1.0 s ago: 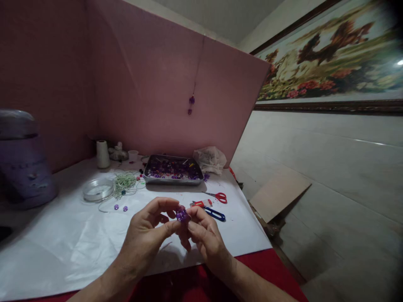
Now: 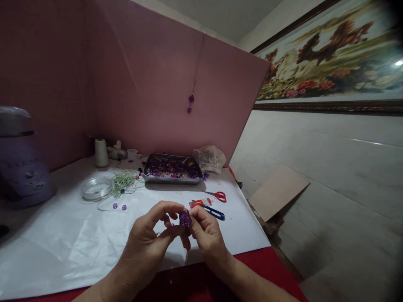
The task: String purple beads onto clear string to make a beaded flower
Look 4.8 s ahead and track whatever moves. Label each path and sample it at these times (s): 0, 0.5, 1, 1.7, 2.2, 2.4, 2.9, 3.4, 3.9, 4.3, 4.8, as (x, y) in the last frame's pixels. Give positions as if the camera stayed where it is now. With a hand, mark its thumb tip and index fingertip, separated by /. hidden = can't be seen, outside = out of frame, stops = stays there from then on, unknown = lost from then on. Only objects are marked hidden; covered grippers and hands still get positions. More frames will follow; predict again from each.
purple beaded flower on clear string: (185, 219) (186, 222) (185, 217) (176, 208) (179, 211) (180, 214) (182, 216) (186, 222) (186, 221) (183, 217) (183, 217)
left hand: (182, 223)/(185, 213) (182, 224)/(189, 214) (184, 223)/(185, 211) (177, 212)/(170, 201) (179, 216)/(173, 204) (181, 217)/(176, 206) (182, 219)/(180, 209) (180, 225)/(188, 214) (180, 224)/(188, 213) (180, 222)/(182, 210) (178, 222)/(181, 210)

